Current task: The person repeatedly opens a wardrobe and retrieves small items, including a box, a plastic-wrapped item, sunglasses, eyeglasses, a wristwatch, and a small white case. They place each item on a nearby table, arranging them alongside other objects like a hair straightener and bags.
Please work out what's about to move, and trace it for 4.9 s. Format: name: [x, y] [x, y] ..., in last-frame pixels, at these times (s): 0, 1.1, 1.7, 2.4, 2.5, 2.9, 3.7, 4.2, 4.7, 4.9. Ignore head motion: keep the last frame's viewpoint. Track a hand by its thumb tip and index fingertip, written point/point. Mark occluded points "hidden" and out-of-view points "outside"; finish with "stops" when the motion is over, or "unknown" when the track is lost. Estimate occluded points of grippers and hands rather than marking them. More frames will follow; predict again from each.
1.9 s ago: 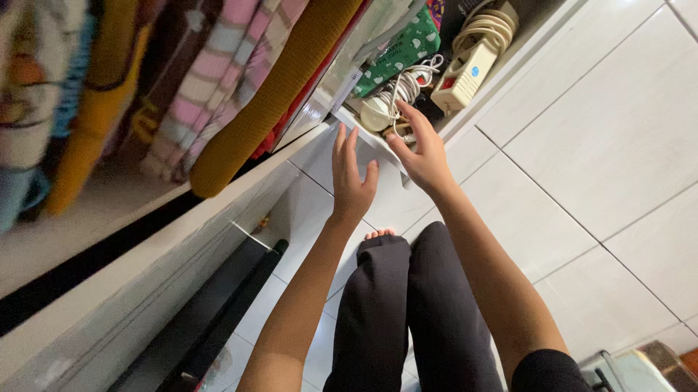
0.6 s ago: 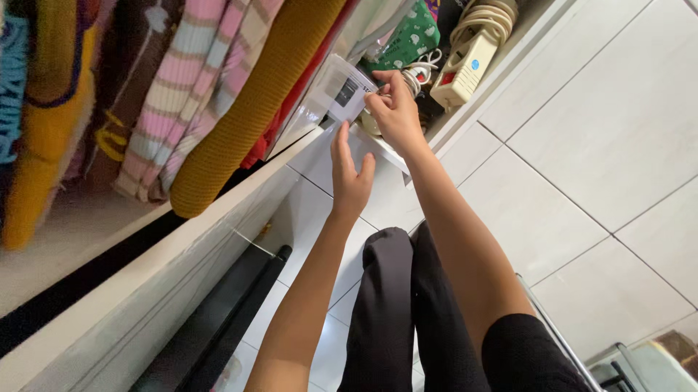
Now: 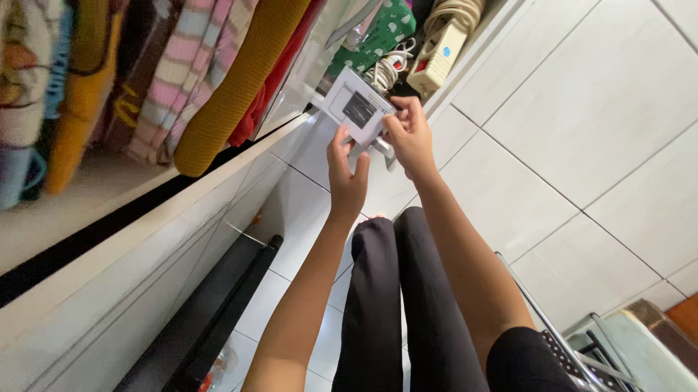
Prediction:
small white box with black device picture: [357, 107] [528, 372] hidden hidden hidden hidden outside outside outside outside
left hand: [364, 156]/[344, 127] [460, 343]/[413, 255] unknown
right hand: [386, 118]/[391, 103] [554, 378]/[544, 327] outside unknown

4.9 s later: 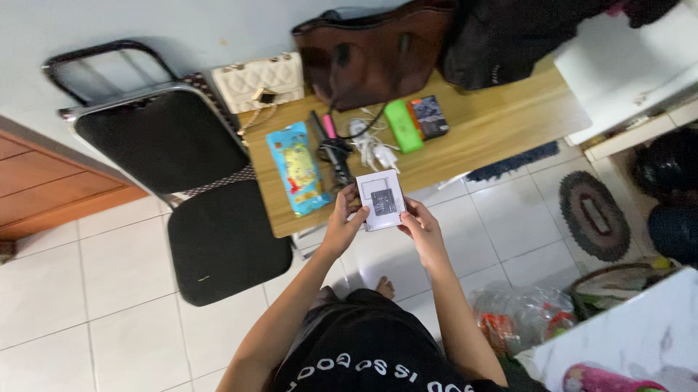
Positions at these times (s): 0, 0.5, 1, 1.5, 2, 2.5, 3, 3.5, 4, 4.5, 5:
small white box with black device picture: [382, 200] [457, 197] [477, 168] [472, 138] [455, 119] [449, 117] [461, 102] [461, 104] [461, 104] [461, 104] hidden
left hand: [367, 209]/[354, 187] [457, 204]/[443, 181] [467, 165]/[456, 145] [455, 123]/[445, 106] [442, 112]/[429, 98] [445, 109]/[428, 99] [451, 113]/[433, 101] [437, 133]/[418, 121] [398, 187]/[373, 184] [345, 302]/[316, 311] outside
right hand: [404, 211]/[400, 198] [498, 207]/[490, 196] [515, 168]/[508, 161] [499, 131]/[495, 127] [483, 106]/[479, 100] [477, 106]/[476, 98] [476, 99]/[478, 77] [458, 113]/[451, 87] [415, 164]/[394, 140] [353, 271]/[322, 254] [304, 372]/[268, 358]

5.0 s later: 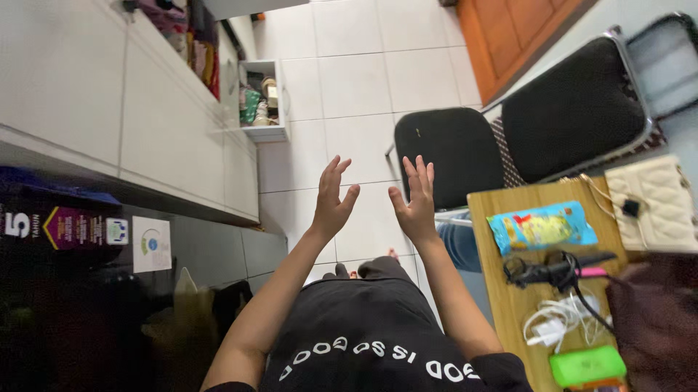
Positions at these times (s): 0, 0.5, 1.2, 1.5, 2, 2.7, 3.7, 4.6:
left hand: [358, 187]/[348, 163] [324, 118]/[309, 100] [295, 73]/[276, 59] [271, 46]/[253, 34] [242, 27]/[226, 17] [247, 45]/[231, 44] [260, 81]/[249, 81] [258, 94]/[246, 89]
right hand: [389, 190]/[405, 162] [353, 109]/[360, 80] [321, 51]/[318, 25] [294, 27]/[292, 3] [263, 12]/outside [264, 29]/[262, 14] [265, 73]/[263, 62] [246, 79]/[247, 75]

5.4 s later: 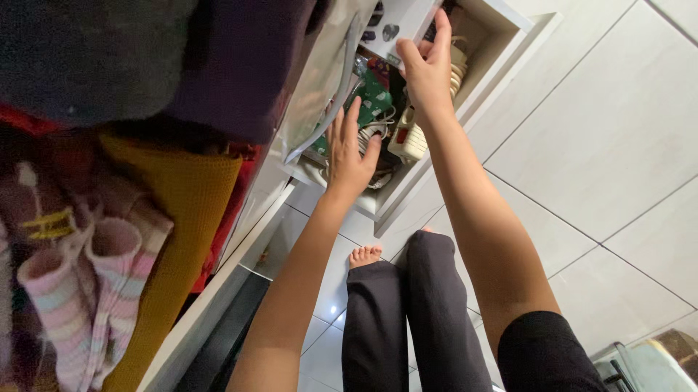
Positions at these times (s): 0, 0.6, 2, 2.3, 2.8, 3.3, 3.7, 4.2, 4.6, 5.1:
white wireless microphone box: [395, 26] [450, 81] hidden hidden hidden hidden hidden outside outside outside
left hand: [376, 138]/[355, 98] [391, 160]/[368, 126] unknown
right hand: [401, 41]/[435, 5] [467, 119]/[495, 77] unknown

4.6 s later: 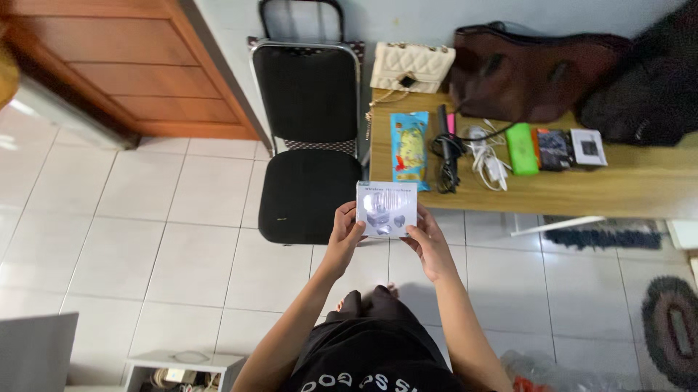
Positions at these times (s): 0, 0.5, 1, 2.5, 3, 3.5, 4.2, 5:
white wireless microphone box: [387, 209] [456, 224] [541, 231] [555, 201] [553, 196] [565, 185] [571, 180] [571, 180]
left hand: [362, 221]/[358, 205] [441, 229]/[436, 203] [545, 235]/[540, 211] [562, 192]/[552, 178] [560, 190]/[546, 175] [572, 181]/[561, 161] [580, 181]/[574, 154] [463, 235]/[440, 220]
right hand: [409, 226]/[412, 204] [489, 246]/[491, 226] [599, 250]/[595, 234] [606, 191]/[599, 179] [605, 185]/[598, 175] [612, 174]/[618, 156] [595, 172]/[600, 140] [478, 226]/[465, 190]

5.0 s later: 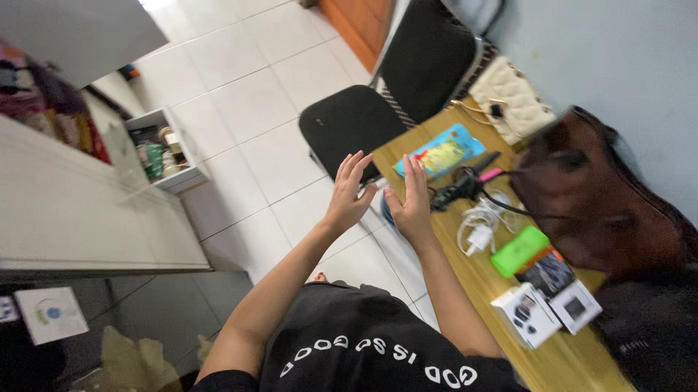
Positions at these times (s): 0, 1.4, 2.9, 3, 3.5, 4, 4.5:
left hand: [373, 188]/[370, 156] [178, 114]/[156, 101] [101, 107]/[87, 108] [105, 111]/[91, 112] [135, 128]/[125, 131] [155, 145]/[145, 148] [161, 156]/[148, 157]
right hand: [387, 190]/[407, 156] [187, 88]/[177, 62] [110, 68]/[98, 52] [111, 72]/[99, 57] [132, 99]/[125, 89] [164, 127]/[156, 120] [156, 140]/[149, 133]

